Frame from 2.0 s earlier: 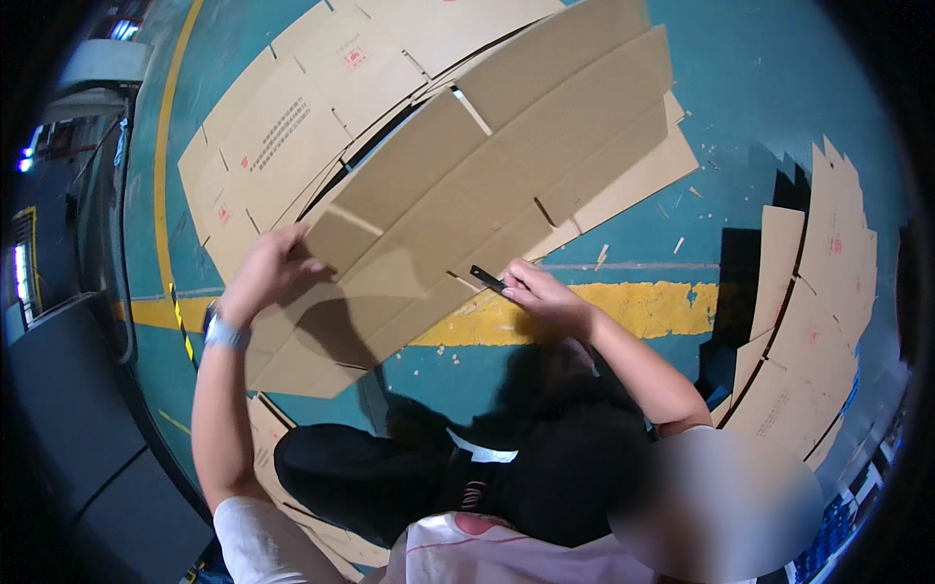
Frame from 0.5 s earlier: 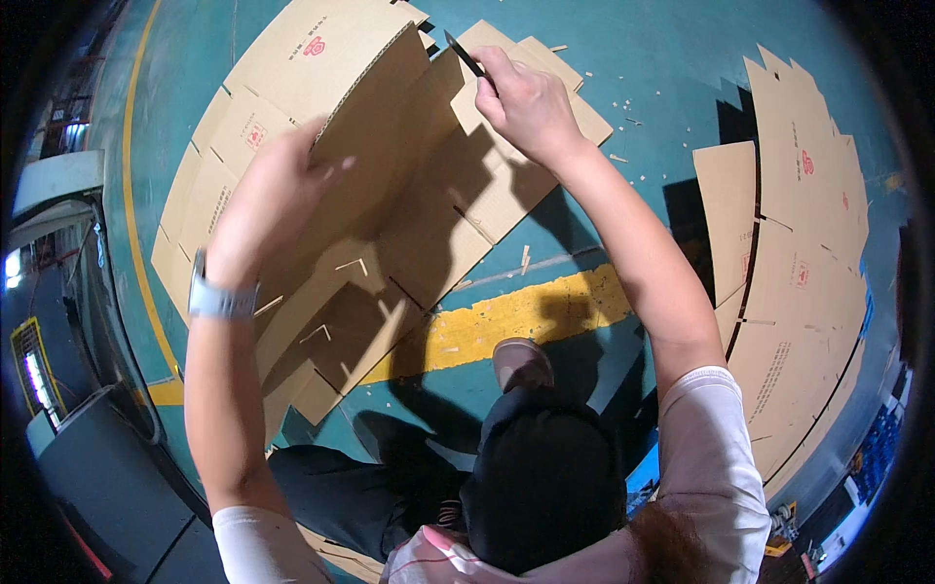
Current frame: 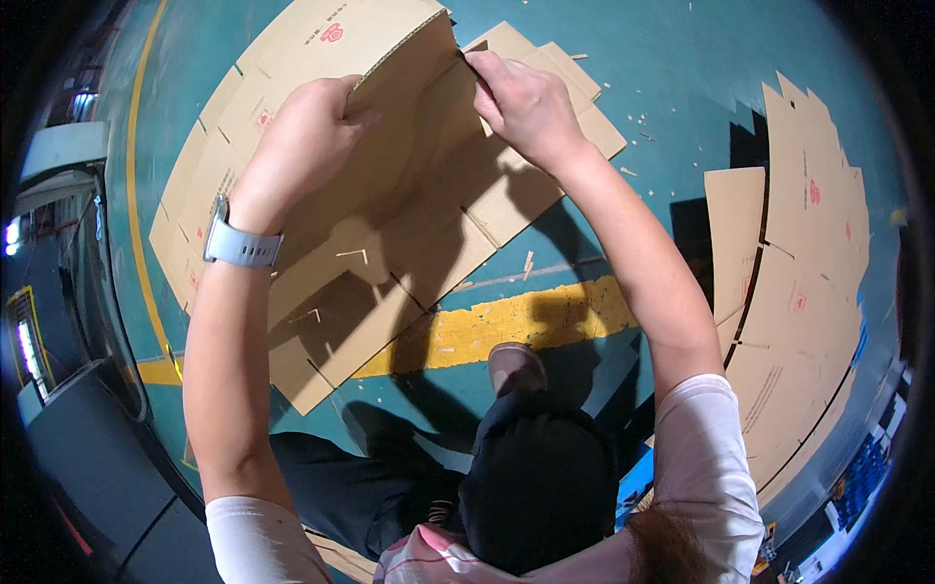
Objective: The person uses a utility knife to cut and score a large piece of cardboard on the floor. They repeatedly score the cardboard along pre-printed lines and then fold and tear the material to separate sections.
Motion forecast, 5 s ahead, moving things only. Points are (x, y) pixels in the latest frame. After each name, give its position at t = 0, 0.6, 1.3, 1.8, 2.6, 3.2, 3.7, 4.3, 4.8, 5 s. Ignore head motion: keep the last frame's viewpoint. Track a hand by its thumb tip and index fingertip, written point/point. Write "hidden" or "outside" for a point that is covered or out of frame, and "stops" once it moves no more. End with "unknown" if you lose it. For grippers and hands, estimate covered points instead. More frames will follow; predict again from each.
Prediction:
flat dark knife blade: (473, 69) (512, 57) (495, 50) (488, 45) (485, 57) (479, 70) (468, 63) (466, 53) (471, 59) (465, 68)
left hand: (373, 116)/(364, 99) (375, 110)/(364, 91) (368, 114)/(361, 90) (371, 106)/(359, 89) (371, 101)/(360, 80) (369, 100)/(359, 80) (362, 99)/(349, 80) stops
right hand: (483, 88)/(483, 74) (514, 83)/(517, 68) (497, 50)/(495, 43) (490, 44)/(489, 37) (480, 59)/(485, 51) (472, 72)/(479, 63) (465, 66)/(468, 58) (461, 55)/(463, 50) (469, 64)/(471, 59) (466, 69)/(469, 63)

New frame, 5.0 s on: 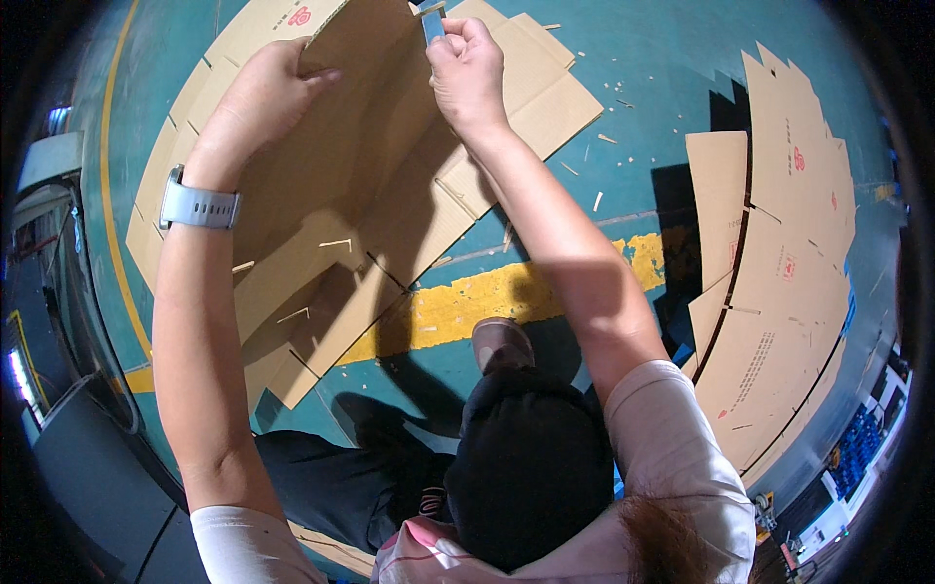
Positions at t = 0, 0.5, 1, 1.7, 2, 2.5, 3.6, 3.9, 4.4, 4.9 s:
large slotted cardboard sheet: (343, 161) (346, 162) (331, 170) (258, 289) (257, 298) (258, 303) (265, 304) (264, 307) (268, 296) (257, 295)
flat dark knife blade: (434, 36) (439, 41) (515, 65) (280, 250) (284, 245) (276, 237) (284, 230) (285, 233) (347, 241) (382, 243)
left hand: (332, 75)/(316, 63) (330, 75)/(317, 61) (328, 84)/(303, 79) (231, 232)/(219, 219) (233, 231)/(224, 232) (226, 227)/(223, 230) (225, 226)/(225, 221) (222, 229)/(224, 227) (232, 217)/(229, 212) (246, 248)/(257, 233)
right hand: (435, 38)/(438, 32) (436, 47)/(438, 41) (504, 62)/(511, 55) (297, 273)/(282, 268) (298, 268)/(283, 261) (283, 253)/(271, 250) (292, 246)/(277, 242) (301, 253)/(281, 249) (364, 261)/(348, 252) (306, 242)/(303, 220)

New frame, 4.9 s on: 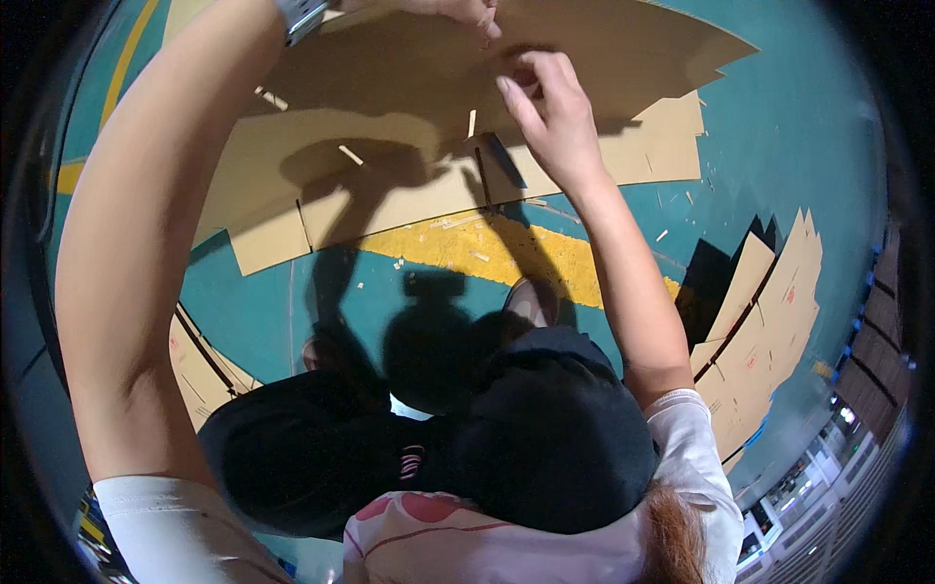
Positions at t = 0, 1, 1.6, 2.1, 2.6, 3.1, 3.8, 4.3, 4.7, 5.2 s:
large slotted cardboard sheet: (416, 91) (462, 121) (470, 107) (471, 110) (453, 121) (452, 129) (367, 130) (380, 112) (376, 118) (335, 145)
left hand: (488, 37)/(488, 39) (474, 104)/(478, 86) (454, 105)/(481, 87) (462, 100)/(485, 78) (459, 96)/(484, 77) (448, 104)/(477, 76) (410, 89)/(391, 67) (263, 174)/(304, 141) (256, 157)/(294, 139) (248, 150)/(290, 135)
right hand: (502, 90)/(516, 71) (508, 122)/(518, 113) (494, 121)/(513, 103) (489, 122)/(512, 107) (499, 102)/(498, 108) (503, 101)/(487, 121) (411, 187)/(440, 181) (334, 180)/(372, 167) (334, 168)/(369, 152) (524, 174)/(541, 166)

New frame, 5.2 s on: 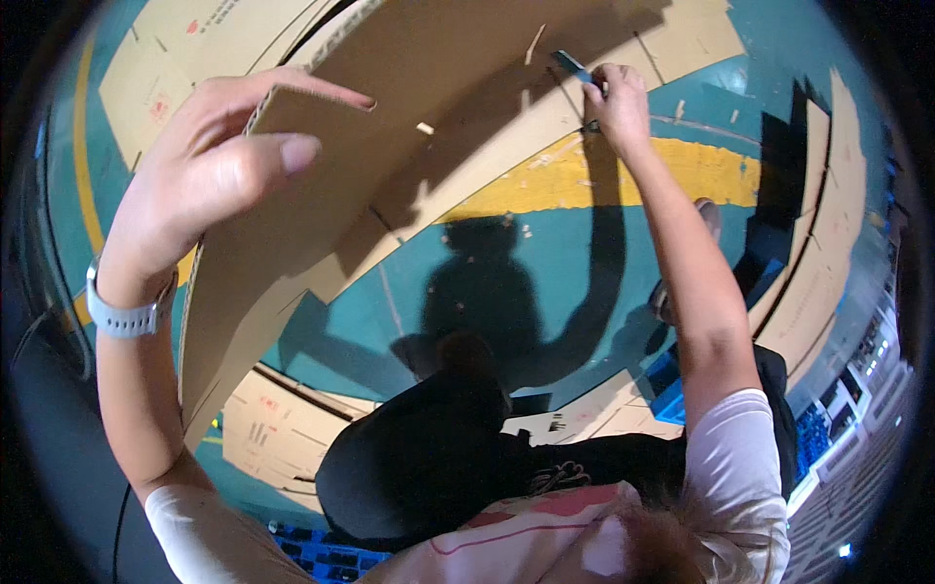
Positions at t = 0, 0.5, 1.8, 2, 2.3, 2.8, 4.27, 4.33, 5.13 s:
large slotted cardboard sheet: (438, 95) (390, 100) (352, 186) (345, 190) (347, 188) (353, 195) (254, 249) (257, 247) (247, 270)
flat dark knife blade: (579, 70) (571, 65) (395, 107) (397, 101) (385, 82) (399, 88) (233, 294) (233, 289) (245, 269)
left hand: (299, 149)/(345, 110) (258, 99)/(253, 76) (291, 97)/(271, 81) (276, 106)/(273, 83) (272, 111)/(279, 85) (276, 103)/(285, 75) (188, 237)/(185, 231) (188, 235)/(186, 228) (177, 254)/(176, 236)
right hand: (587, 85)/(600, 72) (584, 83)/(586, 74) (439, 133)/(449, 125) (441, 127)/(452, 118) (424, 97)/(433, 83) (433, 117)/(445, 103) (276, 282)/(247, 273) (271, 276)/(242, 268) (281, 273)/(251, 256)

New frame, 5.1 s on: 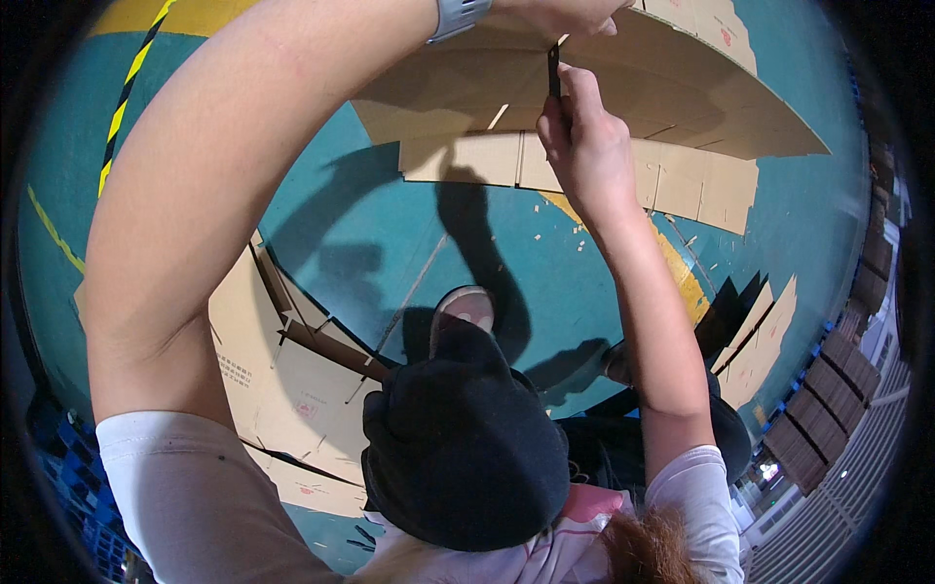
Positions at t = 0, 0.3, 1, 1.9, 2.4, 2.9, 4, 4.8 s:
large slotted cardboard sheet: (611, 91) (616, 93) (614, 94) (622, 100) (621, 94) (622, 96) (628, 104) (622, 105)
flat dark knife blade: (555, 79) (567, 79) (564, 85) (574, 158) (576, 182) stops
left hand: (604, 26)/(585, 14) (601, 29)/(585, 14) (603, 34)/(587, 14) (582, 45)/(557, 40) (564, 46)/(521, 46) (544, 55)/(518, 50) (555, 76)/(517, 55) (544, 84)/(504, 67)
right hand: (544, 109)/(559, 79) (558, 109)/(574, 84) (558, 116)/(566, 88) (543, 100)/(557, 90) (540, 102)/(555, 91) (542, 104)/(555, 96) (541, 115)/(560, 109) (535, 119)/(553, 111)

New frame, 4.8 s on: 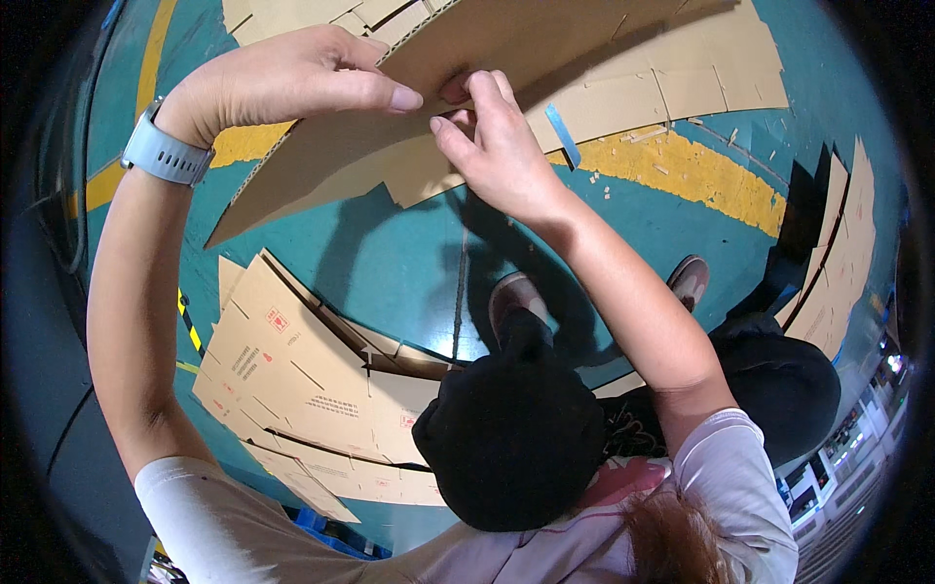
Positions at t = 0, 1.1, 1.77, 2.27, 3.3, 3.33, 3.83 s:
large slotted cardboard sheet: (511, 51) (514, 77) (531, 82) (515, 82) (592, 38) stops
left hand: (389, 109)/(375, 100) (429, 101)/(399, 91) (443, 114)/(410, 108) (440, 110)/(408, 105) outside outside outside
right hand: (436, 123)/(457, 99) (435, 113)/(421, 135) (443, 124)/(436, 146) (426, 130)/(438, 130) (579, 18)/(596, 14) (576, 19)/(594, 16) (577, 32)/(597, 27)

